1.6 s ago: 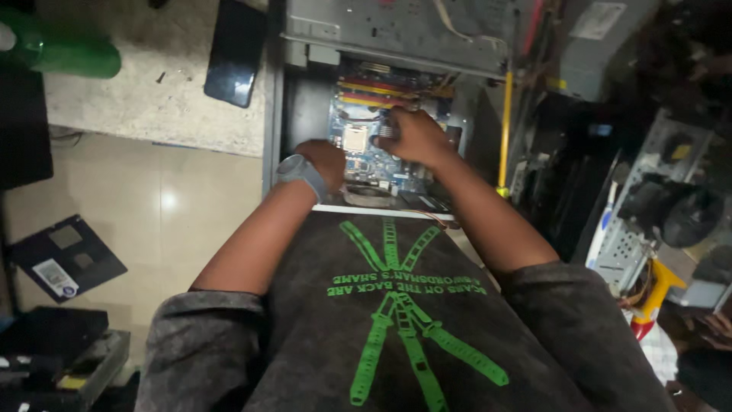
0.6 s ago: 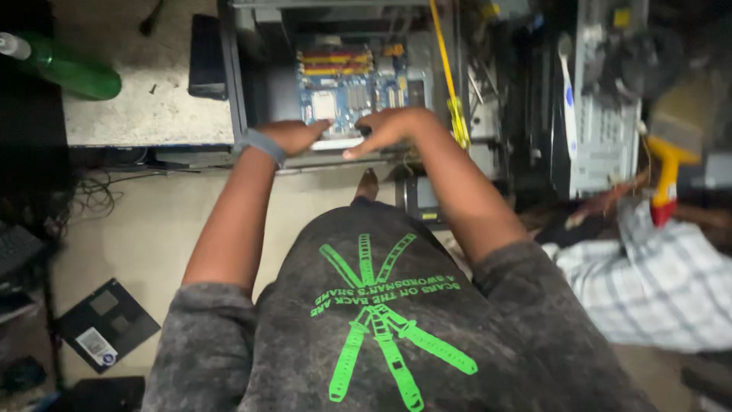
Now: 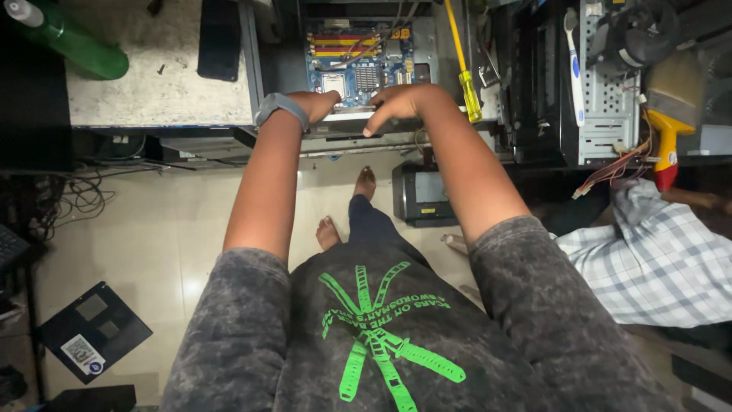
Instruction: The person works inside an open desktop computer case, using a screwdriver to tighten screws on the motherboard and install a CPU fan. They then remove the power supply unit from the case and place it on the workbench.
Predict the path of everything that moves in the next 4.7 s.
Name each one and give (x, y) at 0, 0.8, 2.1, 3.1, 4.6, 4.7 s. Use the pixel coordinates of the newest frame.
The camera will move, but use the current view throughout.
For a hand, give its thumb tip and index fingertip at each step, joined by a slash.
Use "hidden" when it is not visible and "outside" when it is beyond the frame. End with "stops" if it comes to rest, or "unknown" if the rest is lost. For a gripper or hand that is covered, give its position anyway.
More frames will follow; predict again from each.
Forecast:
left hand: (337, 97)/(322, 112) (336, 105)/(320, 118) (320, 106)/(311, 101) (329, 106)/(324, 103) (327, 115)/(317, 134) (323, 117)/(311, 136)
right hand: (371, 136)/(370, 105) (373, 144)/(366, 113) (374, 139)/(368, 107) (371, 143)/(360, 115) (371, 143)/(354, 120) (368, 144)/(351, 121)

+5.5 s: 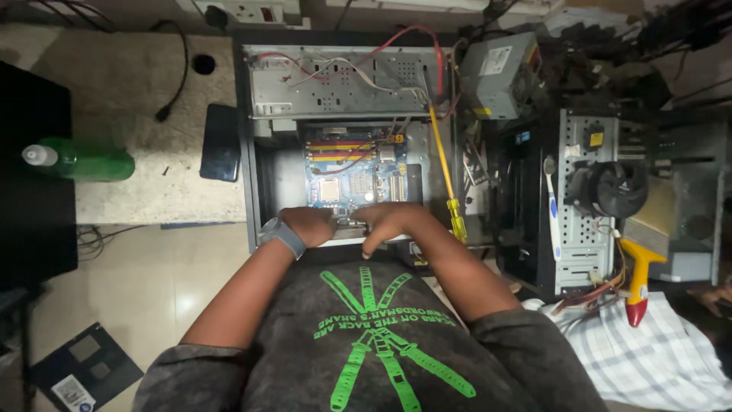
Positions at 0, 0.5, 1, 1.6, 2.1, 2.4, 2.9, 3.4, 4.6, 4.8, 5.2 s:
left hand: (333, 222)/(326, 222) (335, 223)/(330, 222) (342, 218)/(338, 218) (345, 215)/(336, 212) (341, 206)/(337, 201) (283, 213)/(284, 199) (165, 206)/(158, 199) (168, 199)/(163, 192) (167, 200)/(168, 195) (168, 201)/(175, 192) (168, 206)/(173, 199)
right hand: (370, 256)/(354, 225) (369, 249)/(367, 207) (359, 247)/(361, 208) (359, 223)/(367, 204) (365, 202)/(378, 203) (370, 202)/(381, 204) (374, 204)/(382, 205) (373, 204)/(383, 202) (382, 204)/(390, 196) stops

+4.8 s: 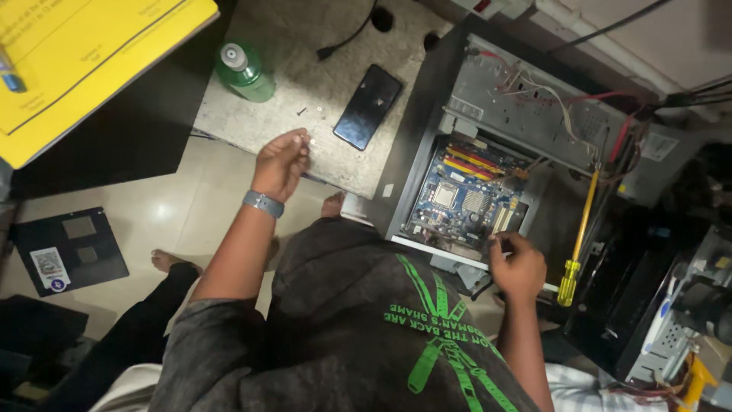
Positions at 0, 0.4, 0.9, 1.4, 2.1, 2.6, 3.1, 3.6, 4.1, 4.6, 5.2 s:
long yellow screwdriver: (584, 220) (584, 220) (592, 213) (587, 225) (530, 299) (494, 278) (493, 275) (483, 285) (473, 286) stops
small silver screw: (308, 136) (314, 142) (347, 168) (391, 175) (443, 192) (447, 197) (442, 197) (436, 207) (422, 205) (426, 212) (439, 213)
left hand: (298, 140)/(305, 134) (305, 148)/(311, 143) (340, 170)/(346, 167) (383, 178)/(390, 172) (436, 193)/(444, 187) (438, 197)/(446, 187) (431, 198)/(440, 187) (428, 206)/(437, 200) (419, 206)/(428, 201) (426, 215)/(437, 214) (446, 228)/(459, 225)
right hand: (493, 238)/(498, 238) (491, 238)/(498, 235) (581, 257)/(607, 260) (577, 268)/(588, 279) (556, 340)/(555, 340) (530, 322)/(531, 325) (527, 320)/(528, 324) (512, 338)/(509, 332) (514, 326)/(492, 334) stops

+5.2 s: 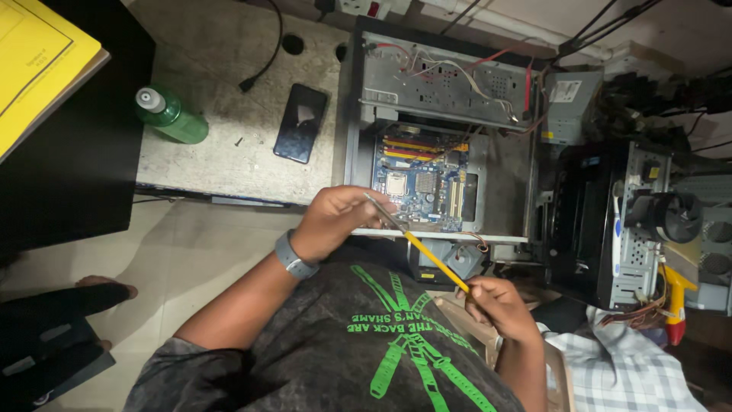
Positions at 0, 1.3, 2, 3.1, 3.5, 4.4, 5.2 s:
long yellow screwdriver: (439, 264) (487, 220) (498, 222) (439, 219) (433, 218) (423, 219) (424, 220)
small silver screw: (366, 195) (409, 163) (404, 187) hidden hidden hidden hidden
left hand: (375, 207)/(388, 202) (366, 207)/(369, 197) (359, 186)/(357, 173) (358, 191)/(353, 171) stops
right hand: (476, 288)/(462, 298) (532, 265)/(530, 256) (543, 249)/(550, 231) (490, 234)/(473, 218) (477, 234)/(461, 216) (462, 234)/(445, 213) (462, 236)/(446, 217)

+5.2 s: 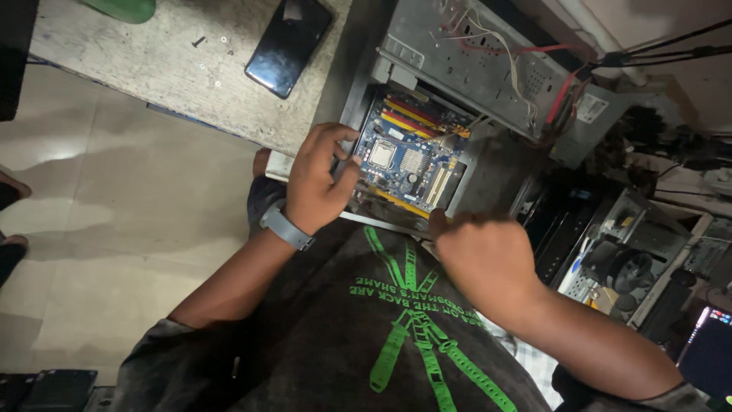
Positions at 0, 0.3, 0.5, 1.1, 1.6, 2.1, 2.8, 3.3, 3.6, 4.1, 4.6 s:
left hand: (354, 160)/(353, 134) (353, 163)/(353, 134) (354, 161)/(353, 135) (365, 177)/(375, 158) (401, 216)/(403, 202) (399, 205)/(411, 200) (400, 225)/(412, 208) (403, 217)/(414, 204) (409, 207)/(414, 202) (401, 203)/(411, 201) (400, 210)/(409, 203)
right hand: (458, 243)/(446, 216) (455, 246)/(448, 224) (458, 251)/(462, 256) (453, 253)/(456, 254) (427, 232)/(440, 225) (456, 226)/(471, 207) (453, 234)/(475, 222) (453, 234)/(478, 214) (449, 223)/(483, 210) (450, 219)/(481, 210) (444, 214)/(471, 234)

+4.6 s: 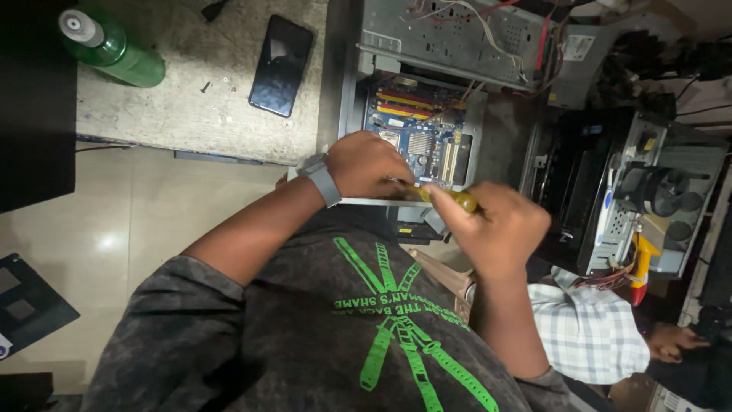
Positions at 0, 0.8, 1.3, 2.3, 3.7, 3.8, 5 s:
long yellow screwdriver: (421, 192) (423, 185) (417, 191) (423, 195) (483, 225) (486, 225) (534, 216)
left hand: (400, 193)/(408, 184) (400, 186)/(413, 183) (398, 191)/(404, 182) (398, 186)/(411, 164) (244, 96)/(247, 97) (241, 98)/(248, 98) (379, 153)/(383, 141)
right hand: (433, 185)/(464, 198) (452, 203)/(458, 173) (428, 188)/(445, 194) (482, 191)/(455, 192) (605, 286)/(541, 278) (605, 282)/(542, 277) (673, 266)/(620, 273)

